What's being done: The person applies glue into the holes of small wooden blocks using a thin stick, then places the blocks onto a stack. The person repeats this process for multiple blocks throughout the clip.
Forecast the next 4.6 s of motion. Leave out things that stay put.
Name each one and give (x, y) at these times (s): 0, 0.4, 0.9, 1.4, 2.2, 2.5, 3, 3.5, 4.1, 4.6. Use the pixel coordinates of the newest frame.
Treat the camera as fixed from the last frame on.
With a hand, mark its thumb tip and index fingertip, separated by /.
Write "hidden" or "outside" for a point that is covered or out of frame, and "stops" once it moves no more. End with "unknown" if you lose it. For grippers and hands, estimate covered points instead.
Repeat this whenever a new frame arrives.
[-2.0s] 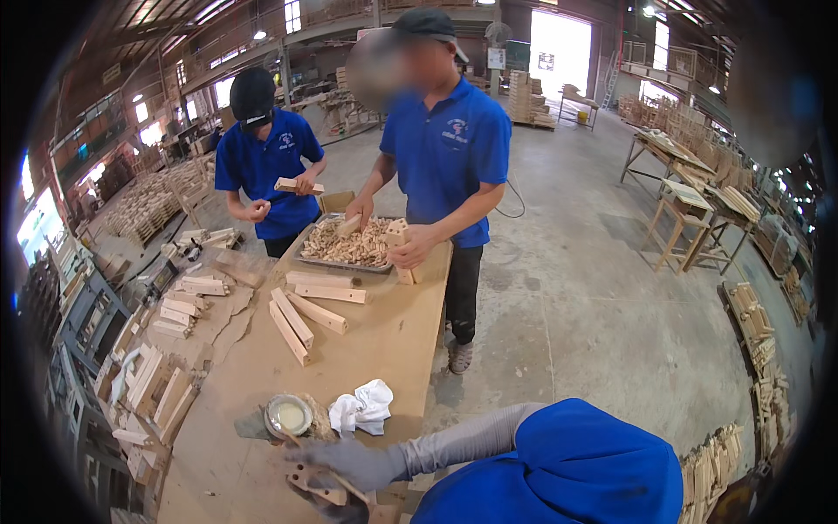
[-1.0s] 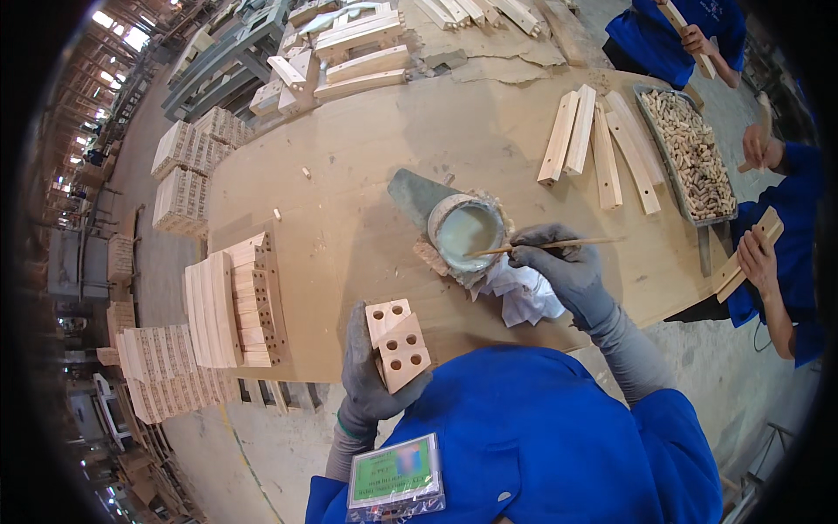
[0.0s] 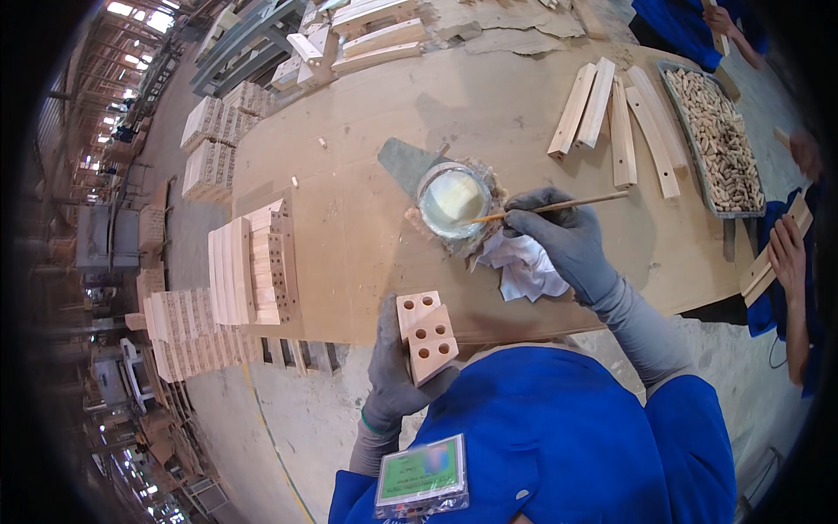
thin wooden glue stick: (547, 208) (524, 268) (546, 187) (560, 209) (459, 205) (454, 199) (474, 202) (465, 213) (464, 248) (515, 207)
bundle of three drilled wooden blocks: (426, 337) (386, 318) (406, 299) (398, 300) (415, 306) (418, 309) (413, 308) (412, 313) (421, 308) (409, 292)
left hand: (455, 367)/(392, 300) (410, 351)/(361, 282) (413, 339)/(384, 252) (406, 339)/(374, 258) (417, 346)/(384, 256) (421, 349)/(389, 258) (415, 345)/(382, 257) (414, 349)/(379, 262) (421, 347)/(390, 259) (415, 331)/(387, 246)
right hand: (517, 218)/(514, 209) (496, 257)/(506, 246) (520, 186)/(520, 180) (537, 207)/(537, 197) (406, 245)/(411, 227) (402, 254)/(407, 233) (428, 241)/(434, 227) (418, 260)/(423, 242) (422, 289)/(425, 257) (475, 231)/(477, 212)

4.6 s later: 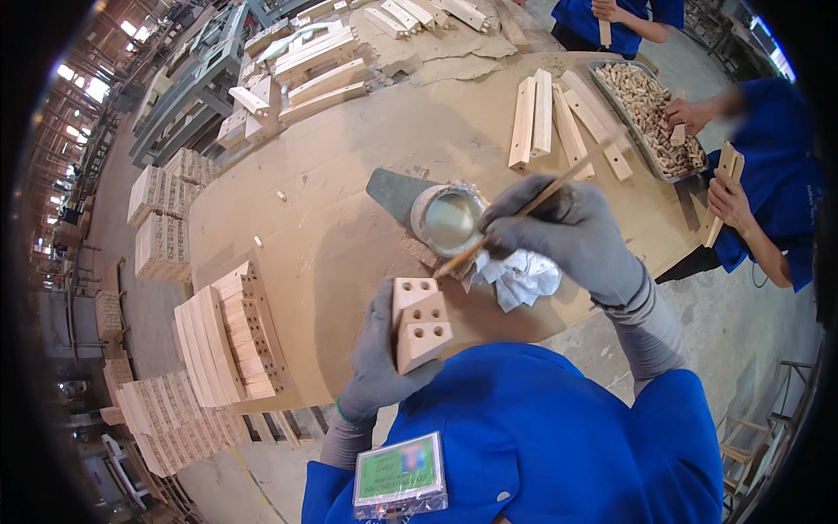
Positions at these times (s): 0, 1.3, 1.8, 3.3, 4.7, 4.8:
thin wooden glue stick: (530, 206) (519, 226) (521, 235) (514, 259) (554, 293) (561, 266)
bundle of three drilled wooden blocks: (420, 322) (425, 324) (427, 319) (419, 309) (400, 330) (388, 329)
left hand: (436, 360)/(387, 282) (438, 364)/(391, 283) (442, 359)/(391, 281) (433, 345)/(379, 274) (415, 355)/(339, 302) (402, 348)/(327, 306)
right hand: (500, 235)/(493, 219) (478, 277)/(469, 263) (490, 258)/(485, 249) (520, 248)/(519, 240) (501, 340)/(501, 318) (516, 301)/(516, 273)

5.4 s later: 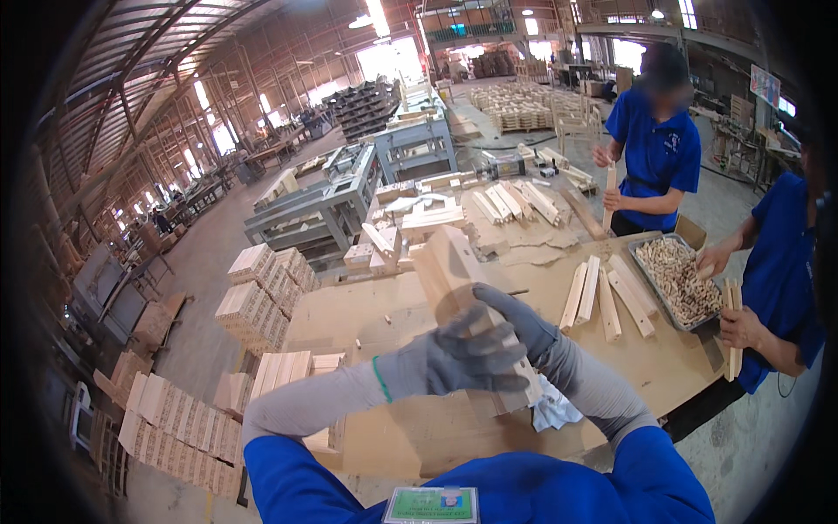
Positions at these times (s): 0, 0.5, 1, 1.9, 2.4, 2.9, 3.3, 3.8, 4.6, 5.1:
thin wooden glue stick: (511, 339) (472, 334) (578, 344) (543, 362) (544, 337) (547, 336) (543, 344) (551, 341) (546, 344) (561, 351)
bundle of three drilled wooden blocks: (465, 308) (434, 309) (421, 398) (469, 408) (487, 412) (488, 412) (494, 414) (492, 410) (496, 409) (475, 403)
left hand: (458, 319)/(486, 317) (467, 337)/(429, 284) (453, 424)/(395, 364) (486, 434)/(449, 376) (498, 445)/(466, 374) (501, 440)/(468, 375) (503, 443)/(473, 375) (502, 440)/(472, 373) (504, 435)/(477, 372) (487, 430)/(452, 372)
right hand: (482, 287)/(455, 308) (444, 376)/(461, 294) (568, 346)/(565, 344) (553, 354)/(555, 356) (517, 361)/(519, 354) (522, 350)/(524, 347) (516, 363)/(514, 358) (528, 354)/(530, 350) (523, 365)/(523, 359) (547, 358)/(547, 355)

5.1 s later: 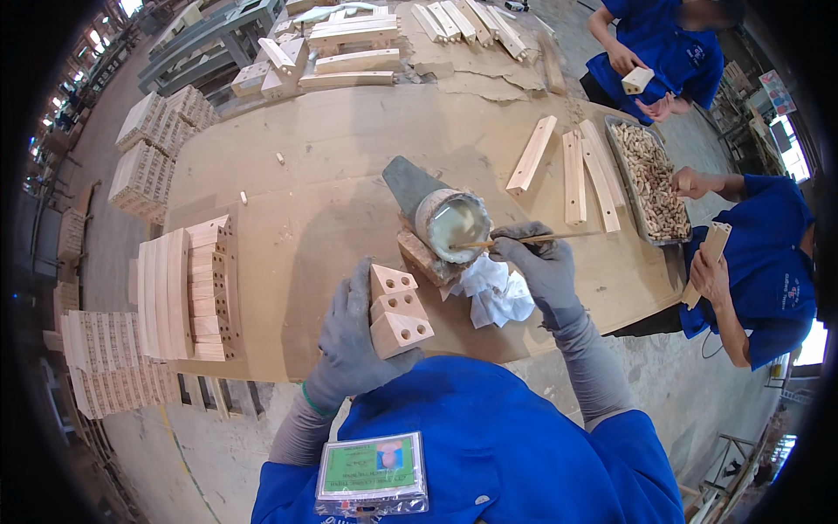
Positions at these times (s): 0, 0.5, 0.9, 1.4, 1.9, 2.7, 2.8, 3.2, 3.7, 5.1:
thin wooden glue stick: (526, 240) (539, 267) (533, 264) (542, 247) (511, 249) (545, 291) (544, 291) (536, 270) (545, 234) (524, 267)
bundle of three drilled wooden blocks: (398, 310) (407, 314) (419, 322) (414, 317) (405, 314) (412, 315) (412, 315) (410, 309) stops
left hand: (417, 350)/(362, 261) (419, 348)/(369, 261) (429, 359)/(384, 264) (426, 356)/(380, 264) (424, 353)/(372, 262) (429, 354)/(378, 259) stops
right hand: (505, 247)/(504, 239) (533, 265)/(531, 258) (487, 291)/(484, 277) (518, 255)/(511, 241) (507, 249)/(507, 241) (486, 322)/(491, 302) (485, 324)/(494, 305) (497, 295)/(503, 278) (521, 239)/(516, 229) (456, 315)/(457, 305)

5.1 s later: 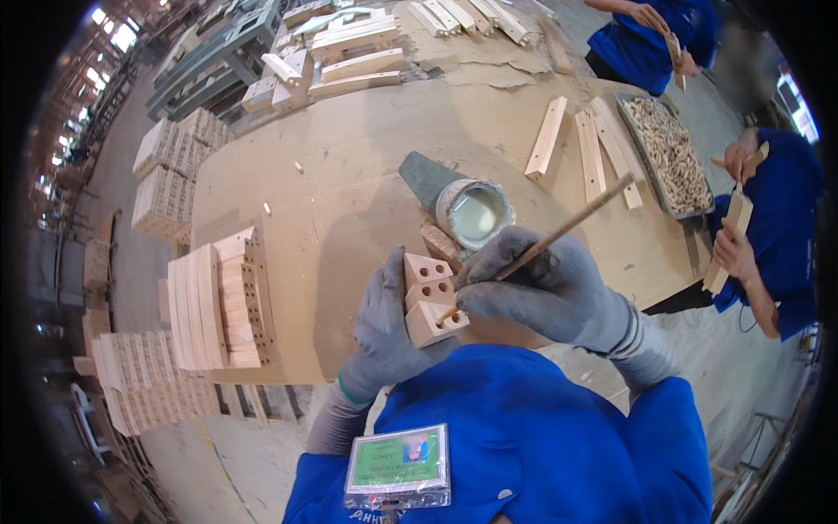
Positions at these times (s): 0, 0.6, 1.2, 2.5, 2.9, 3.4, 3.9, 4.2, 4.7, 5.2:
thin wooden glue stick: (540, 246) (574, 256) (570, 279) (622, 269) (712, 276) (630, 188) (558, 135) (551, 171) (310, 221) (223, 250)
bundle of three drilled wooden blocks: (433, 299) (419, 304) (431, 309) (692, 192) (723, 235) (654, 152) (582, 142) hidden hidden hidden
bundle of three drilled wooden blocks: (206, 307) (206, 307) (206, 307) (206, 307) (206, 307) (206, 307) (206, 307) (206, 307) (206, 307) (230, 329)
left hand: (452, 335)/(395, 250) (445, 331)/(375, 257) (452, 324)/(378, 262) (615, 146)/(592, 126) (560, 145)/(527, 146) (604, 237)/(596, 229) (447, 356)/(423, 333) (329, 357)/(282, 362) (218, 385)/(240, 365) (219, 382)/(232, 362)
right hand: (476, 300)/(477, 290) (500, 311)/(502, 290) (513, 325)/(506, 307) (594, 270)/(617, 176) (704, 258)/(681, 230) (607, 166)/(622, 141) (554, 136)/(565, 109) (516, 168)/(525, 101) (217, 265)/(204, 241) (217, 261)/(220, 252)

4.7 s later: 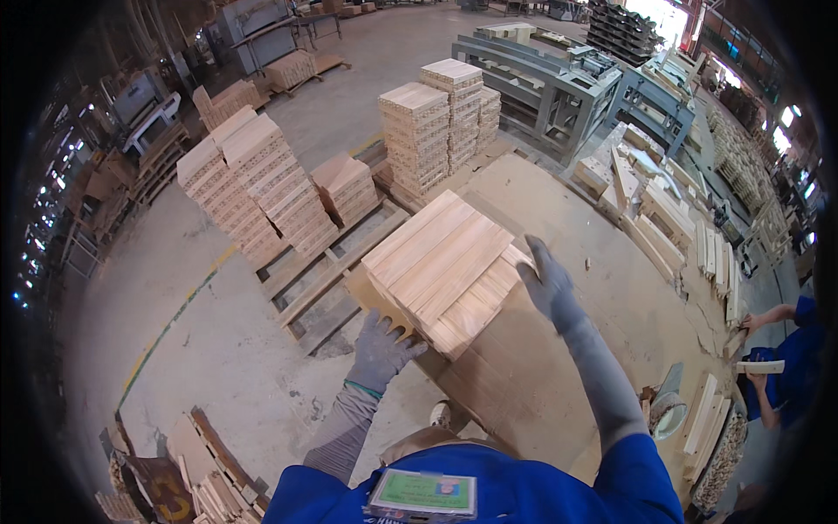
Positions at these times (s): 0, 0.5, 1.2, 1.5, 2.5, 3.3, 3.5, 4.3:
thin wooden glue stick: (608, 328) (495, 240) (396, 334) (463, 318) (678, 479) (674, 446) (665, 470) (703, 461)
bundle of three drilled wooden blocks: (458, 271) (442, 293) (403, 353) (422, 331) (606, 429) (622, 443) (623, 446) (626, 468)
left hand: (373, 309)/(397, 314) (377, 307)/(401, 308) (357, 349)/(377, 345) (395, 370)/(382, 301) (592, 461)/(615, 410) (595, 475)/(629, 423) (594, 479)/(628, 421) (592, 499)/(635, 443)
right hand: (523, 265)/(530, 237) (484, 240)/(486, 235) (425, 358)/(379, 335) (443, 360)/(437, 282) (674, 486)/(685, 464) (664, 441)/(665, 436) (662, 454)/(662, 454) (680, 461)/(683, 455)

